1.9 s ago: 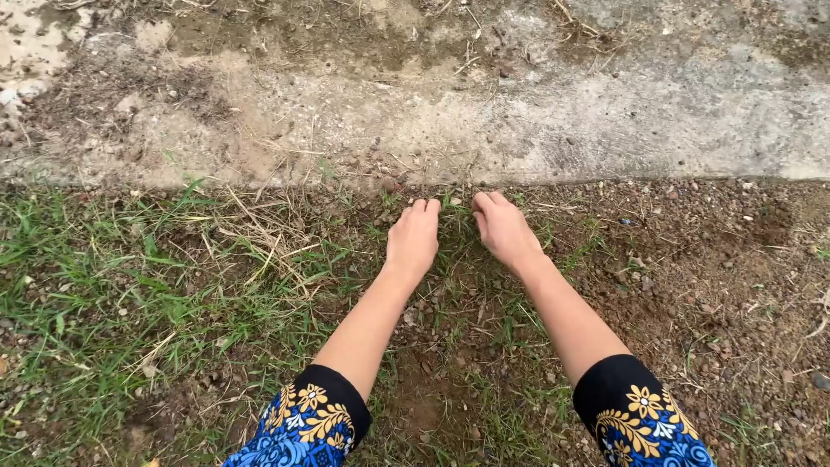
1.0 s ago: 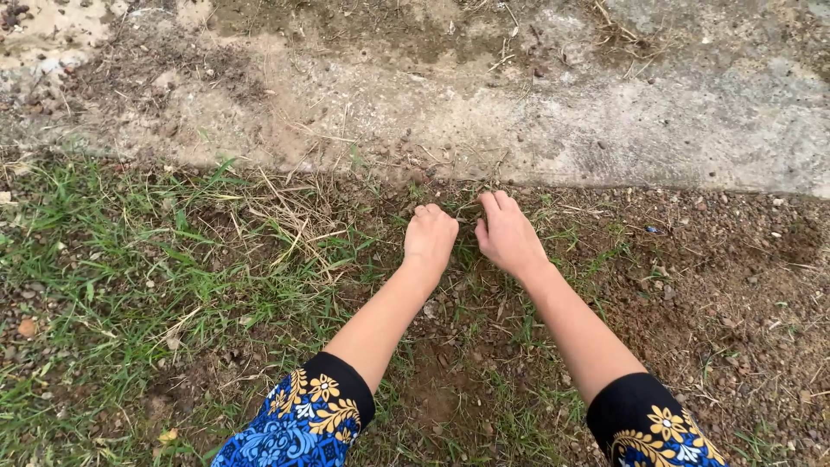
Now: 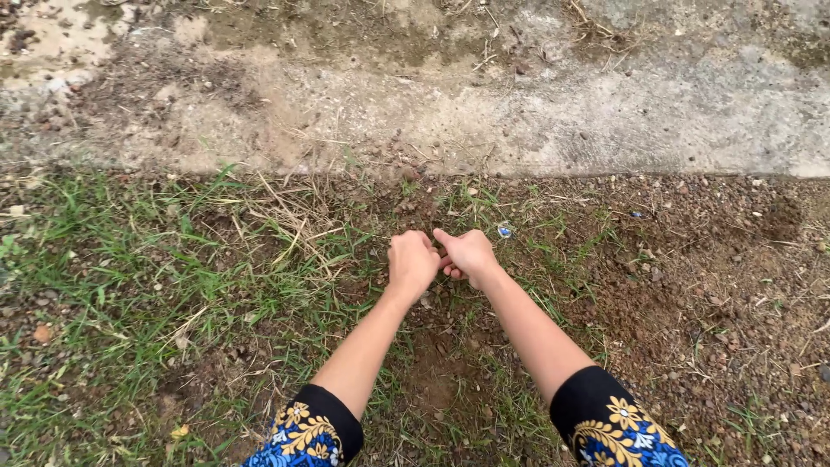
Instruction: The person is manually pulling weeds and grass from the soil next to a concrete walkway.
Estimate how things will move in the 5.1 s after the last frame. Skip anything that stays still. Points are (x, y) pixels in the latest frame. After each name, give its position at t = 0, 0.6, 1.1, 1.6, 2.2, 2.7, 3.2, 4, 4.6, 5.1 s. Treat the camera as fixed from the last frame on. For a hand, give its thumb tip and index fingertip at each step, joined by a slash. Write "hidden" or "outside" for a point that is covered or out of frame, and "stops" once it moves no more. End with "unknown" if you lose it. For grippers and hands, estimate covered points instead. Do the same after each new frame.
bunch of grass and weeds: hidden (447, 263) (540, 245) (523, 250) (530, 256) (537, 259) (520, 258) (538, 266) (530, 286) (496, 292)
left hand: (435, 257)/(435, 257) (462, 268)/(458, 269) (544, 254)/(541, 252) (531, 250)/(527, 253) (538, 261)/(534, 268) (539, 267)/(528, 267) (523, 274)/(510, 269) (538, 271)/(535, 279) (529, 286)/(525, 299) (490, 298)/(490, 309)
right hand: (436, 232)/(438, 256) (473, 240)/(481, 249) (561, 252)/(567, 244) (566, 270)/(557, 269) (577, 275)/(574, 272) (573, 253)/(571, 242) (570, 257)/(572, 258) (577, 275)/(575, 291) (556, 298)/(556, 320) (520, 340)/(499, 313)

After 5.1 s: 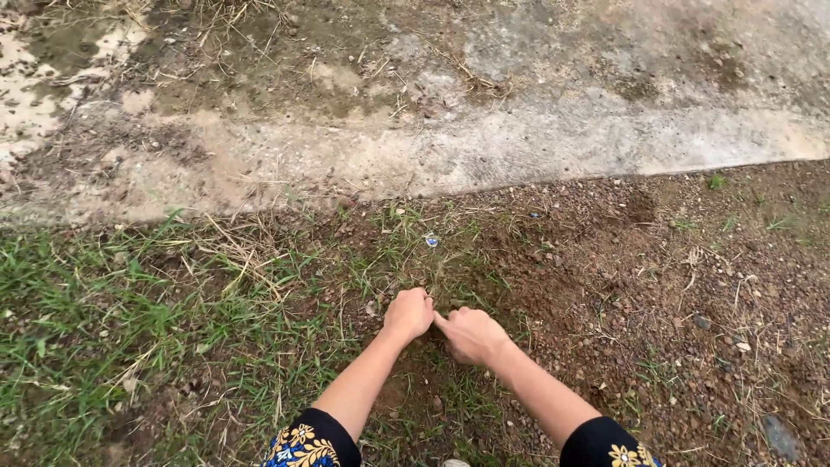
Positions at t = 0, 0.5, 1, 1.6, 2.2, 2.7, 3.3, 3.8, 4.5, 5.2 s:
bunch of grass and weeds: (431, 296) (433, 302) (432, 300) (434, 298) (442, 299) (442, 307) (469, 309) (468, 321) (464, 306) (464, 318)
left hand: (425, 300)/(428, 312) (430, 308)/(430, 313) (432, 311)/(431, 315) (435, 312)/(434, 316) (442, 314)/(440, 319) (448, 323)/(445, 334) (465, 316)/(470, 325) (474, 349)/(460, 339) (451, 323)/(450, 323) (461, 324)/(463, 345)
right hand: (458, 335)/(437, 315) (468, 326)/(468, 323) (466, 330)/(464, 330) (473, 337)/(471, 338) (493, 327)/(484, 324) (501, 323)/(505, 319) (490, 354)/(498, 338) (499, 369)/(500, 375) (502, 357)/(500, 359) (478, 357)/(487, 351)

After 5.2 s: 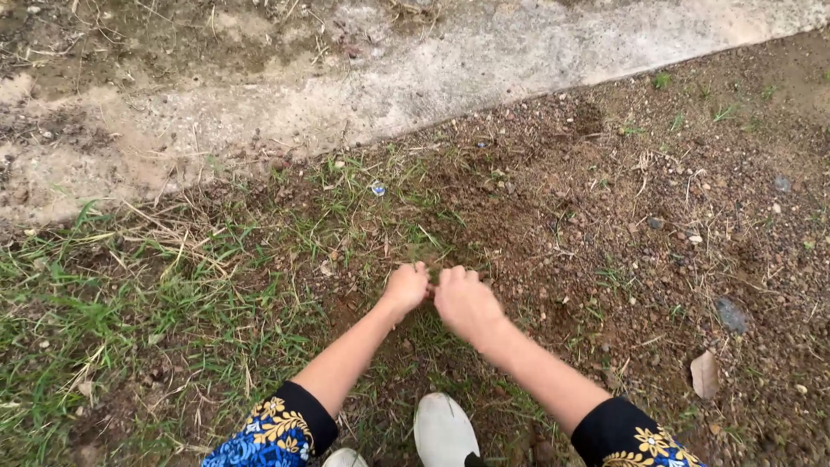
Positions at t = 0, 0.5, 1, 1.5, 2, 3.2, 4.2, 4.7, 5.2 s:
bunch of grass and weeds: (425, 263) (410, 307) (402, 325) (393, 327) (392, 323) (400, 265) (426, 256) (416, 259) (423, 254)
left hand: (422, 270)/(430, 290) (416, 324)/(410, 337) (402, 330)/(401, 349) (396, 335)/(394, 344) (391, 332)/(389, 340) (397, 275)/(398, 279) (432, 268)/(434, 278) (417, 272)/(425, 281) (422, 263)/(416, 265)
right hand: (442, 298)/(451, 290) (438, 325)/(438, 323) (448, 334)/(439, 337) (412, 348)/(421, 329) (433, 337)/(437, 339) (425, 307)/(436, 291) (495, 265)/(494, 270) (500, 270)/(496, 270) (454, 249)/(455, 261)

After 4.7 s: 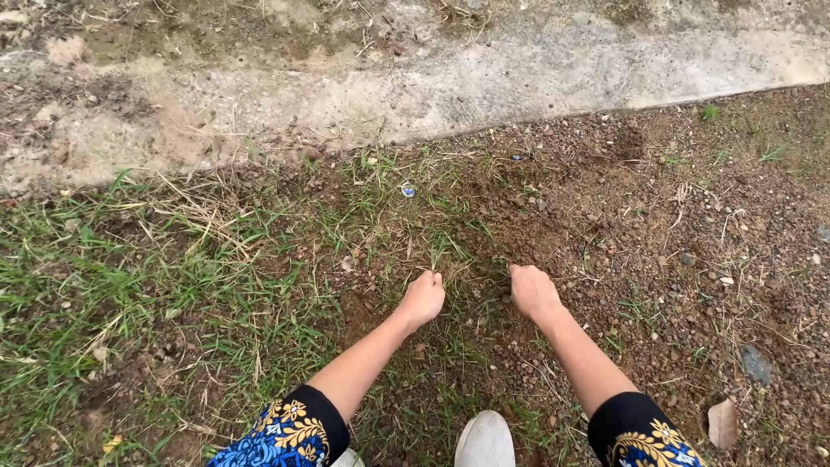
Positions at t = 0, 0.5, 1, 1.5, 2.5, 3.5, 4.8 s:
bunch of grass and weeds: (437, 263) (446, 260) (417, 228) (416, 215) (426, 201) (427, 193) (463, 173)
left hand: (437, 277)/(443, 287) (445, 269)/(437, 269) (438, 226)/(438, 249) (420, 220)/(431, 239) (431, 201)/(436, 219) (430, 197)/(439, 213) (472, 173)/(456, 186)
right hand: (519, 285)/(514, 284) (477, 259)/(477, 270) (431, 263)/(422, 250) (450, 216)/(451, 216) (457, 195)/(447, 179) (461, 189)/(466, 192) (489, 210)/(481, 201)

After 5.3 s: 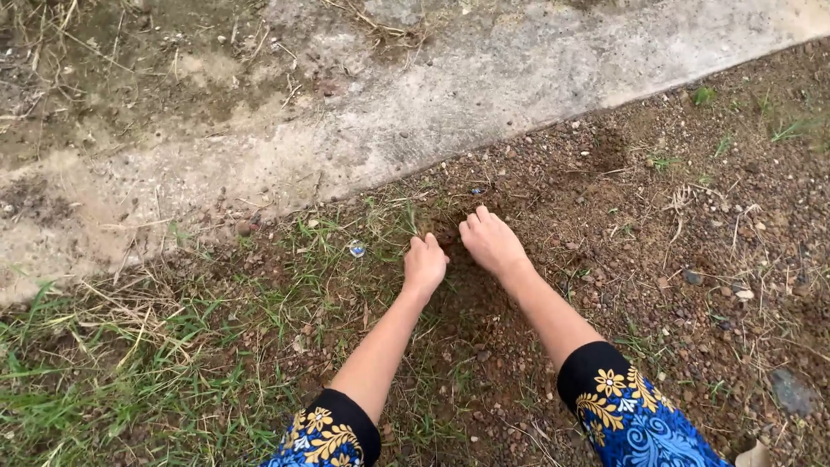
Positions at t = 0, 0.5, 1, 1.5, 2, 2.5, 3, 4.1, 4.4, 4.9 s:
bunch of grass and weeds: (420, 227) (427, 228) (425, 225) (452, 231) (447, 231) (452, 230) (451, 231) (453, 223) (462, 234) (458, 231)
left hand: (428, 234)/(422, 244) (436, 236)/(434, 248) (433, 234)/(418, 238) (464, 239)/(451, 244) (455, 241)/(444, 245) (462, 240)/(450, 244) (461, 241)/(448, 246) (464, 231)/(454, 239) (475, 239)/(464, 248) (469, 240)/(462, 249)
right hand: (471, 233)/(469, 230) (451, 222)/(453, 233) (478, 250)/(484, 233) (496, 239)/(491, 225) (500, 246)/(493, 232) (508, 240)/(507, 240) (509, 240)/(511, 240) (502, 241)/(496, 227) (511, 239)/(510, 229) (514, 224)/(514, 225)

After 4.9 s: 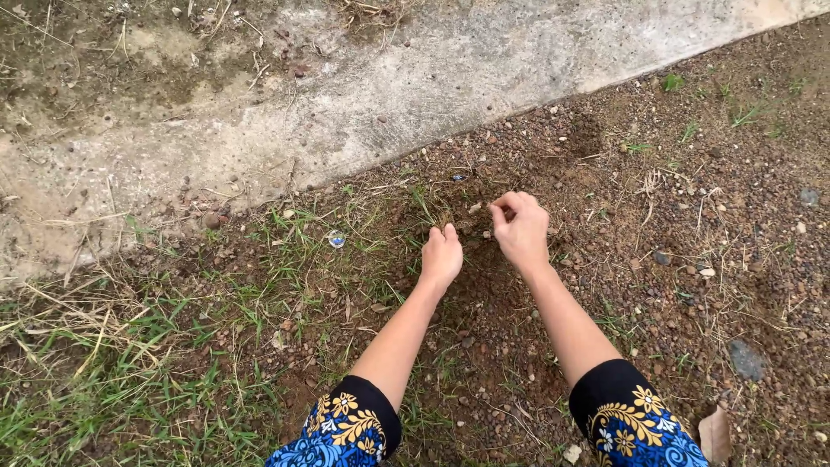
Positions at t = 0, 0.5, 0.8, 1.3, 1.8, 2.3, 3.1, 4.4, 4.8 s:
bunch of grass and weeds: (437, 217) (431, 215) (427, 214) (434, 207) (449, 204) (446, 210) (438, 202) (393, 199) (391, 199)
left hand: (448, 225)/(441, 235) (439, 225)/(432, 233) (434, 223)/(427, 231) (463, 214)/(437, 219) (456, 222)/(453, 214) (447, 231)/(438, 225) (431, 213)/(425, 214) (388, 199)/(385, 209) (387, 200)/(383, 212)
right hand: (492, 209)/(492, 210) (479, 225)/(479, 224) (481, 218)/(480, 219) (484, 194)/(483, 194) (469, 205)/(464, 192) (474, 200)/(472, 200) (465, 215)/(469, 216) (422, 202)/(420, 200) (435, 202)/(433, 202)

